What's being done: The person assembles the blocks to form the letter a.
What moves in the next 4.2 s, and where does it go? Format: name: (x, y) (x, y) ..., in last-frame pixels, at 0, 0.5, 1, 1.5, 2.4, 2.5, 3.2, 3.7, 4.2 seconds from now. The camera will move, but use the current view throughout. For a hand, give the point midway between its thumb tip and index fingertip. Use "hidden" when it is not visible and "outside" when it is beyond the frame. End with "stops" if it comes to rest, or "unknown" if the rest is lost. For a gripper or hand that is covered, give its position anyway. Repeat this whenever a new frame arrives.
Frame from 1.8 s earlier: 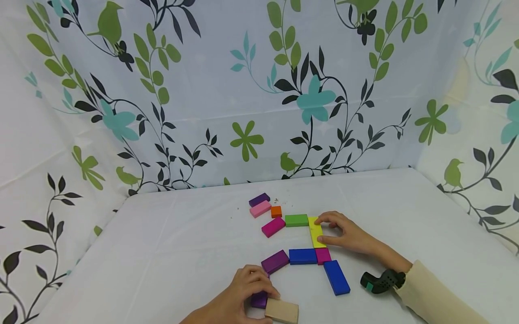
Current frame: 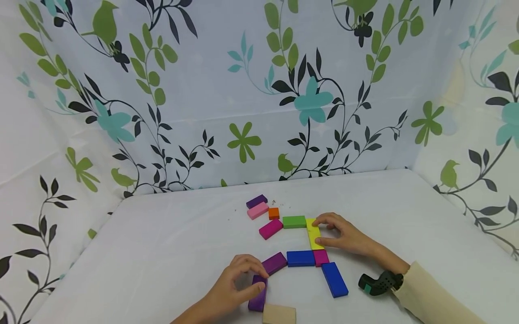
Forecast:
left hand: (261, 278) (254, 256) (251, 245) (248, 234) (248, 215) stops

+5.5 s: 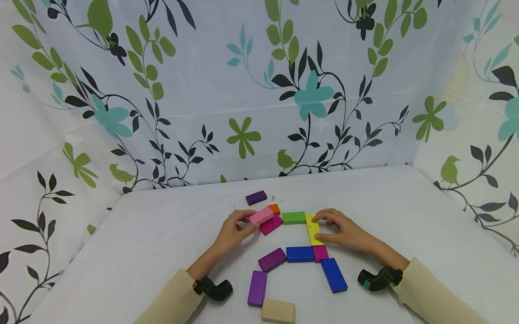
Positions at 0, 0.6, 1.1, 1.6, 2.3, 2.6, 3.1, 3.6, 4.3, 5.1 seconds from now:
light pink block: (261, 216) (270, 223) (276, 231) (285, 246) (296, 263) (303, 270) (315, 281) (320, 295) (320, 310) (316, 313)
left hand: (253, 219) (262, 226) (267, 235) (275, 248) (286, 264) (292, 270) (305, 279) (310, 293) (309, 310) (302, 315)

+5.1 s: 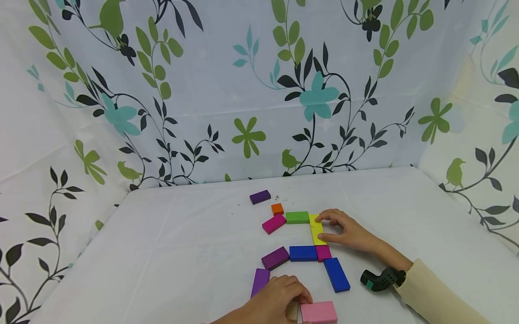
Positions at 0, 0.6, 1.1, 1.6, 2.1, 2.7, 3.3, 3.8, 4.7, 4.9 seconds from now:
left hand: (305, 314) (303, 314) (306, 309) (301, 291) (284, 261) (266, 235) (261, 222) (263, 215) (268, 208) (269, 208)

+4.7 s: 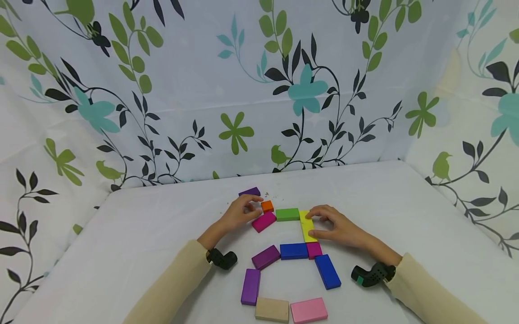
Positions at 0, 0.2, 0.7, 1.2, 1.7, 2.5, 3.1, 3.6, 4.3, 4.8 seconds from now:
small orange block: (268, 206) (267, 206) (266, 206) (266, 205) (265, 204) (274, 207) (285, 219) (291, 228) (305, 250) (321, 269)
left hand: (257, 206) (259, 206) (259, 206) (259, 206) (258, 205) (267, 208) (279, 219) (283, 228) (298, 249) (313, 266)

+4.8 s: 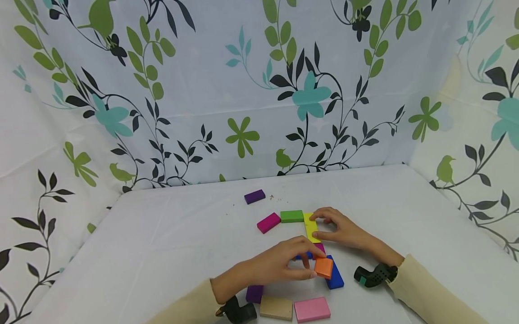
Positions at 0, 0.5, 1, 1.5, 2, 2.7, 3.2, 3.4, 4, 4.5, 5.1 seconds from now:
small orange block: (324, 267) (334, 285) (337, 295) (340, 298) stops
left hand: (316, 265) (325, 282) (330, 291) (332, 294) (331, 295) (333, 299) (331, 297) (323, 300) (317, 307) (302, 270) (278, 235)

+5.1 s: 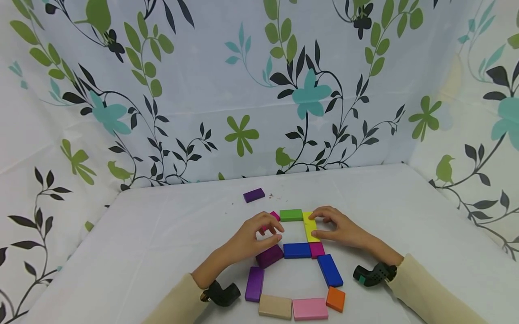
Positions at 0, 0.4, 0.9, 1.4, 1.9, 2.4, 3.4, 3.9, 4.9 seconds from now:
left hand: (277, 234) (265, 220) (250, 206) (243, 200) (242, 192) (246, 196) (246, 198) (247, 202) (245, 206)

